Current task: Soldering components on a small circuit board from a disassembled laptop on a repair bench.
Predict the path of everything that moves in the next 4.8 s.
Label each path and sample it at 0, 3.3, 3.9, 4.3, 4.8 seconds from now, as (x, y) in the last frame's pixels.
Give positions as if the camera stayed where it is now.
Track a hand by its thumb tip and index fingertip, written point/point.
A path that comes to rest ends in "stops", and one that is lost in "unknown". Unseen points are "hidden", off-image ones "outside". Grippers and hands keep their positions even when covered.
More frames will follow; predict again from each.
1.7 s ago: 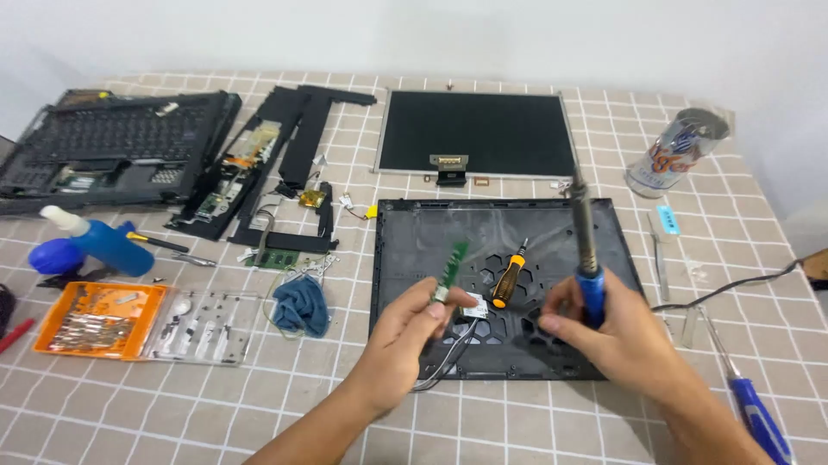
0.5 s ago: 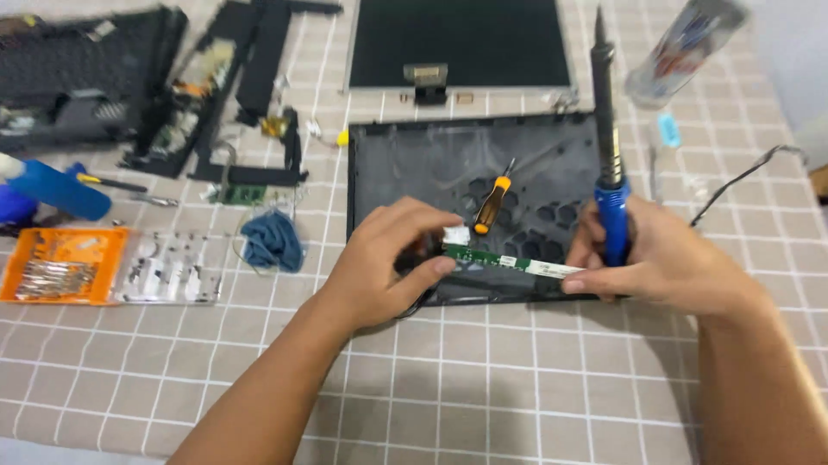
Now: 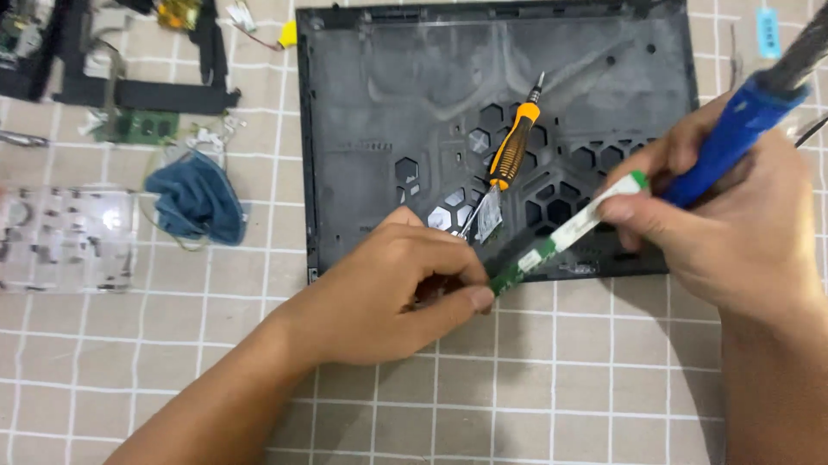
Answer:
narrow green circuit board with white label: (567, 234) (409, 65) stops
blue-handled soldering iron: (770, 97) (660, 162) (653, 160) (645, 161) (643, 163)
left hand: (489, 297)/(468, 314) (410, 185)/(412, 213) stops
right hand: (614, 202)/(689, 163) (701, 171)/(701, 130) (676, 181)/(701, 126) (675, 177)/(684, 129) (669, 183)/(686, 133)

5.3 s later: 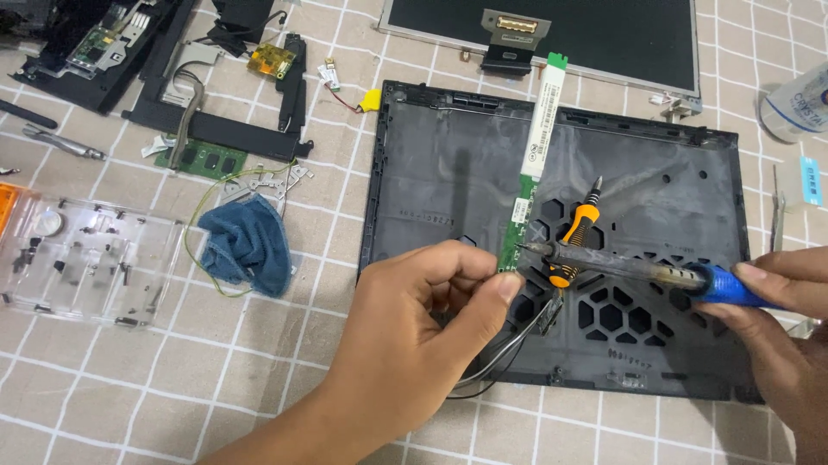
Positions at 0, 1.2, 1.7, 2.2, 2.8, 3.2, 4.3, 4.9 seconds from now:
blue-handled soldering iron: (692, 280) (685, 280) (682, 280) (689, 282) (696, 277) (686, 284) (674, 284) (667, 284)
right hand: (717, 305)/(748, 265) (719, 297)/(710, 261) (705, 307)/(729, 259) (710, 303)/(751, 270) (719, 302)/(731, 260) (734, 307)/(702, 271) (715, 296)/(689, 272) (706, 303)/(687, 267)

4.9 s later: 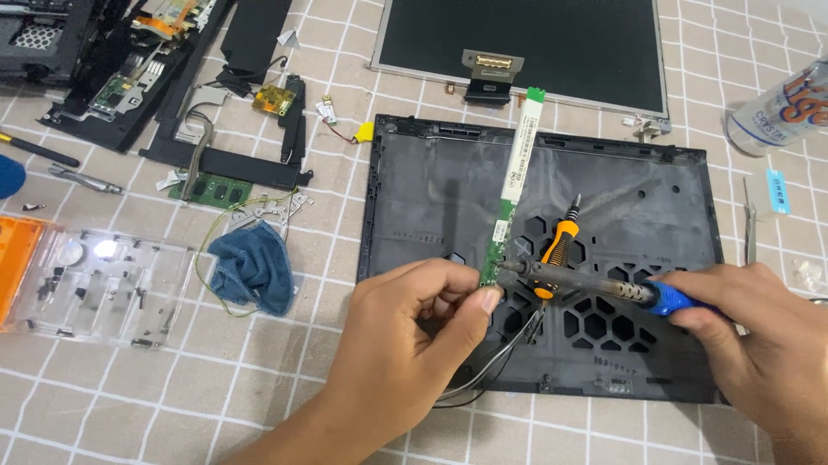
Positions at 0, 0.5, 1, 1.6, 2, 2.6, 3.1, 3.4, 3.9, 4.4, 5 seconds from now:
blue-handled soldering iron: (642, 294) (642, 297) (640, 297) (636, 298) (637, 297) (632, 296) (629, 296) (632, 295) (629, 296) stops
right hand: (676, 311)/(660, 278) (671, 311)/(656, 283) (670, 317)/(660, 286) (655, 327)/(661, 289) (680, 309)/(657, 290) (662, 321)/(658, 290) (655, 324)/(657, 290) (666, 312)/(653, 293) (675, 307)/(650, 298) (649, 331)/(657, 295) (646, 331)/(659, 300)

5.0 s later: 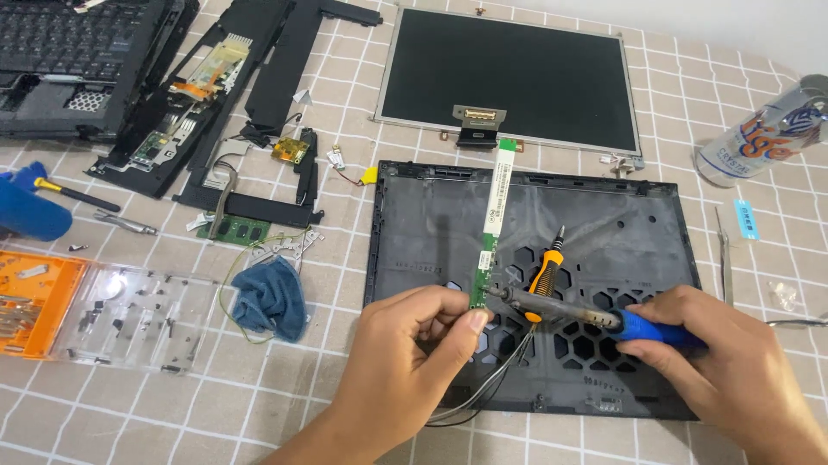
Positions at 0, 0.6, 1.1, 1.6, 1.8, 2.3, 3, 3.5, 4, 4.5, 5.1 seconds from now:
right hand: (629, 351)/(640, 322) (629, 350)/(636, 319) (653, 329)/(639, 309) (635, 345)/(640, 311) (643, 337)/(634, 312) (627, 349)/(643, 317) (643, 328)/(625, 307) (629, 346)/(648, 319) (634, 337)/(626, 315) stops

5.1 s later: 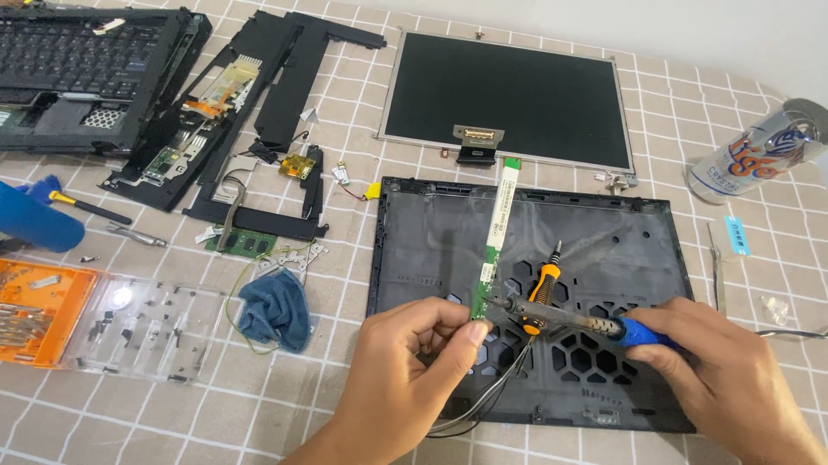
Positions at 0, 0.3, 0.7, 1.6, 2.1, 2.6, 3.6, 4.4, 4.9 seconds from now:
narrow green circuit board with white label: (494, 242) (487, 235) (556, 320) (597, 399) (573, 426) (436, 300) (426, 297) (414, 296) (413, 304)
blue-handled soldering iron: (611, 328) (622, 325) (701, 297) (659, 306) (625, 329) (690, 287) (645, 297) (605, 323) (588, 333)
left hand: (478, 330)/(477, 352) (476, 326)/(478, 343) (529, 397)/(512, 421) outside/(557, 453) (560, 464)/outside (476, 327)/(460, 327) (437, 307)/(421, 283) (416, 300)/(415, 304) (418, 306)/(406, 318)
right hand: (634, 350)/(627, 325) (650, 346)/(638, 321) (736, 343)/(670, 305) (618, 358)/(643, 334) (614, 371)/(616, 317) (698, 316)/(690, 306) (648, 334)/(655, 309) (637, 340)/(613, 338) (623, 346)/(601, 356)

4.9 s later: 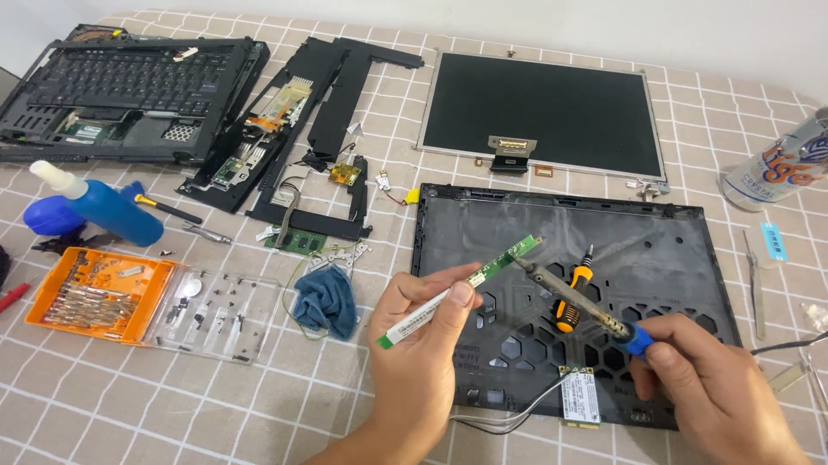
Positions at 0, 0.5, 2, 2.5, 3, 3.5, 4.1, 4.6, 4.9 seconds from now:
narrow green circuit board with white label: (458, 289) (469, 294) (488, 285) (492, 286) (492, 283) (495, 284) (500, 287) (508, 293) (499, 284)
blue-handled soldering iron: (621, 332) (614, 339) (620, 328) (618, 328) (613, 328) (615, 327) (616, 341) (616, 350) (613, 349)
left hand: (463, 290)/(452, 302) (468, 295)/(458, 308) (476, 299)/(459, 269) (480, 302)/(462, 274) (478, 297)/(462, 268) (482, 301)/(468, 275) (488, 306)/(477, 287) (490, 313)/(483, 296) (478, 299)/(476, 286)
right hand: (656, 343)/(634, 355) (648, 347)/(627, 359) (650, 339)/(635, 356) (651, 331)/(632, 375) (653, 330)/(621, 365) (648, 334)/(638, 373) (648, 335)/(621, 381) (646, 342)/(623, 394) (643, 341)/(622, 394)

